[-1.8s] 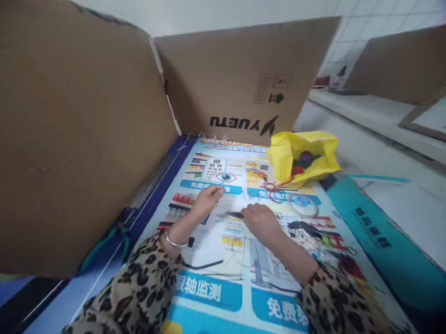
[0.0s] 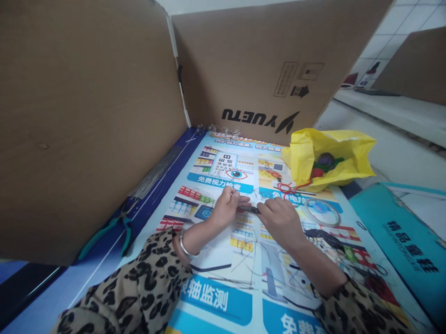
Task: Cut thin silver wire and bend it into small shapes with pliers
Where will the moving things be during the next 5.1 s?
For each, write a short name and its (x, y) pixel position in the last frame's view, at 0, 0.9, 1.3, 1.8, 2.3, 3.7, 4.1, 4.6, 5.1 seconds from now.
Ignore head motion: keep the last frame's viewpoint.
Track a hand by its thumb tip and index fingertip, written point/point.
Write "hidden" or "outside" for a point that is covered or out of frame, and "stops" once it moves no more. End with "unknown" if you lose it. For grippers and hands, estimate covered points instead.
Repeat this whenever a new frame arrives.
left hand: (242, 190)/(238, 196) (244, 194)/(243, 197) (243, 195)/(241, 199) (245, 197)/(243, 201) (244, 200)/(243, 205) (248, 201)/(246, 208) (248, 199)/(247, 207) (248, 202)/(248, 209) (245, 199)/(244, 203)
right hand: (259, 211)/(262, 213) (259, 211)/(263, 212) (263, 208)/(258, 205) (261, 210)/(256, 205) (258, 210)/(254, 206) (258, 215)/(256, 217) (259, 215)/(256, 214) (258, 216)/(257, 217) (258, 214)/(255, 213)

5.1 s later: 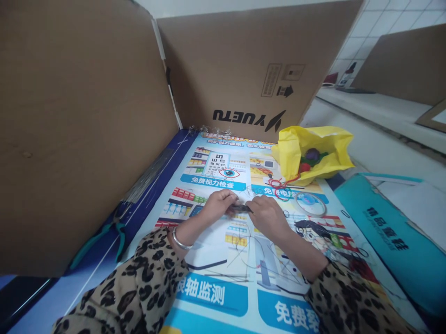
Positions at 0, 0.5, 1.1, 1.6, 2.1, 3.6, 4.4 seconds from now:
yellow-handled needle-nose pliers: (246, 208) (249, 204) (251, 201) (253, 202) (250, 202) stops
thin silver wire piece: (236, 204) (236, 200) (243, 203) (246, 203) (244, 203) (235, 200) (236, 199)
left hand: (238, 195)/(237, 200) (238, 194)/(237, 199) (243, 201)/(243, 203) (245, 203)/(240, 206) (244, 202)/(240, 206) (234, 190)/(234, 193) (236, 192)/(235, 197)

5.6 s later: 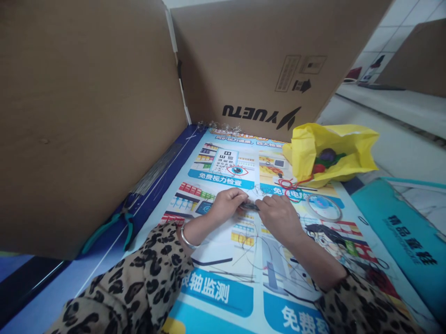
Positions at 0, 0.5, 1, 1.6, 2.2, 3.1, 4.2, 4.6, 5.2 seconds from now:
yellow-handled needle-nose pliers: (254, 206) (256, 204) (265, 201) (269, 199) (269, 198) (264, 204) (261, 208) (268, 199) (273, 194)
thin silver wire piece: (247, 201) (244, 199) (252, 199) (257, 206) (257, 206) (248, 201) (247, 203) (250, 203) (256, 202)
left hand: (247, 195)/(248, 200) (245, 192)/(247, 195) (249, 198)/(252, 200) (258, 211)/(250, 214) (256, 213)/(248, 221) (245, 198)/(242, 207) (246, 201)/(244, 208) (248, 197)/(243, 205) (250, 203)/(252, 200)
right hand: (261, 206)/(259, 207) (260, 205)/(258, 205) (256, 202)/(255, 201) (261, 200)/(262, 202) (262, 200)/(262, 201) (258, 205)/(257, 205) (255, 210)/(254, 207) (257, 204)/(259, 205) (263, 198)/(264, 199)

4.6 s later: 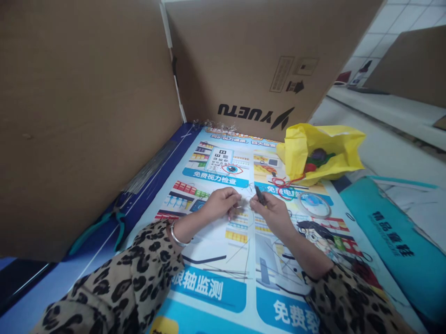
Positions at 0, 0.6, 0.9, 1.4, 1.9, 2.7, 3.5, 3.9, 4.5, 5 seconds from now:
left hand: (242, 196)/(238, 203) (244, 201)/(246, 198) (245, 204)/(247, 203) (247, 203)/(245, 206) (245, 202)/(241, 205) (245, 203)/(241, 206) (243, 205)/(242, 206) (242, 202)/(240, 205) (238, 196)/(237, 199) (237, 197)/(238, 200)

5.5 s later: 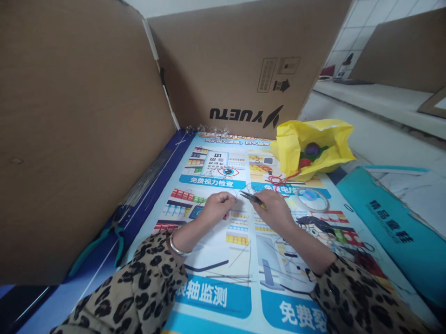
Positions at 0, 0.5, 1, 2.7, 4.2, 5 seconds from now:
yellow-handled needle-nose pliers: (255, 199) (257, 197) (256, 200) (276, 194) (262, 262) (256, 216)
thin silver wire piece: (239, 195) (240, 194) (240, 194) (257, 192) hidden hidden
thin silver wire piece: hidden hidden hidden (236, 275) (240, 266) (244, 220)
left hand: (234, 203)/(236, 204) (235, 202)/(235, 203) (235, 203)/(235, 204) (236, 206)/(225, 190) (230, 262)/(233, 262) (238, 225)/(241, 223)
right hand: (254, 201)/(253, 200) (255, 199)/(255, 198) (253, 201)/(252, 201) (280, 196)/(284, 195) (274, 266)/(269, 262) (250, 220)/(249, 222)

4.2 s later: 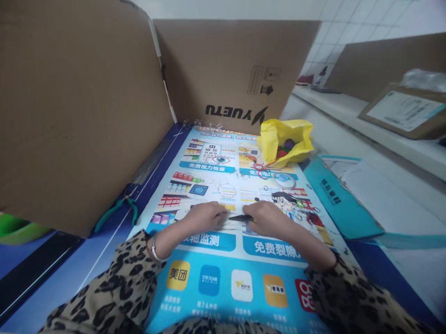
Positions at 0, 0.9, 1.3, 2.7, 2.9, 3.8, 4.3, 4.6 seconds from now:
yellow-handled needle-nose pliers: (245, 218) (241, 187) (238, 184) (240, 180) (240, 180) (234, 182) (232, 187) (237, 184)
thin silver wire piece: (229, 225) (233, 193) (235, 191) (229, 188) (229, 188) (225, 189) (223, 191) (224, 185)
left hand: (222, 218)/(224, 219) (228, 193)/(230, 193) (230, 192)/(229, 193) (228, 184)/(227, 185) (228, 184)/(227, 185) (225, 187)/(226, 182) (223, 188)/(222, 193) (217, 181)/(216, 186)
right hand: (252, 219)/(249, 218) (237, 190)/(237, 192) (237, 187)/(240, 191) (230, 189)/(232, 189) (229, 189)/(232, 189) (228, 190)/(230, 192) (225, 195)/(227, 196) (231, 188)/(232, 191)

